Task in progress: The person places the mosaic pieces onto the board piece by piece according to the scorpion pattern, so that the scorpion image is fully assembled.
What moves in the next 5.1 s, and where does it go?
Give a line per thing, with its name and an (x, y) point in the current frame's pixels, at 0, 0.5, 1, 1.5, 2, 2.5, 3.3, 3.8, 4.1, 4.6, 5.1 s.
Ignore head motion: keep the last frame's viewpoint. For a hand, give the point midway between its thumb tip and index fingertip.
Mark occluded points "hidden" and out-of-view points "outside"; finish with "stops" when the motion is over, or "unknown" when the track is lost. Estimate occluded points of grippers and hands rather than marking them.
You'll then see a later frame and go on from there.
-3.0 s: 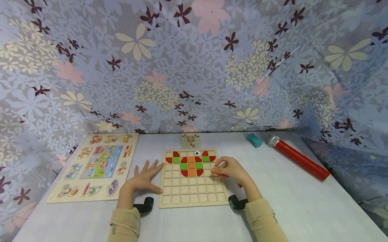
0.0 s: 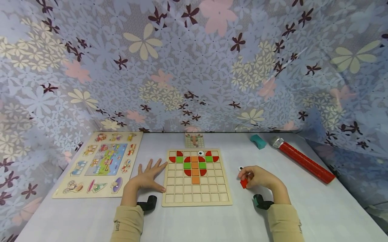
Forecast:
red quarter-circle tile: (244, 183) (241, 184) (229, 177) (198, 186) stops
right hand: (246, 182) (244, 184) (232, 178) (203, 182) (200, 184) (202, 185) (204, 184) (223, 168) (238, 163) (243, 166) (248, 175)

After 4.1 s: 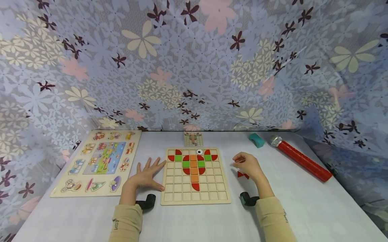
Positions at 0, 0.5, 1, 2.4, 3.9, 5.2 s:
red triangle tile: (247, 176) (247, 176) (246, 174) (216, 174) (203, 183) (204, 188)
right hand: (237, 162) (242, 165) (247, 173) (219, 174) (207, 183) (235, 172)

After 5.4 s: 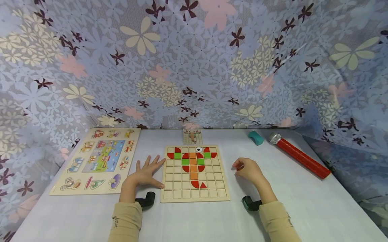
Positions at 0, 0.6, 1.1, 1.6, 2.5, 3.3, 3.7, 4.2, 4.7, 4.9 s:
red triangle tile: hidden (233, 169) (215, 172) (205, 190) stops
round white eye tile: (239, 164) (239, 164) (239, 164) (239, 164) (239, 164) (239, 164) (239, 164) (238, 163) (209, 147) (198, 146)
right hand: (239, 171) (231, 167) (216, 174) (207, 191) (207, 191) (233, 159) (239, 162) (240, 162) (213, 148) (202, 145)

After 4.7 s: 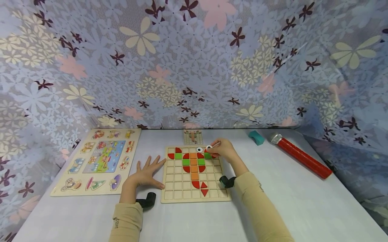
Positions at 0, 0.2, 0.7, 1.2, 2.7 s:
round white eye tile: (209, 147) (199, 146) (187, 147) stops
right hand: (213, 148) (203, 145) (190, 145) (189, 147) (225, 143)

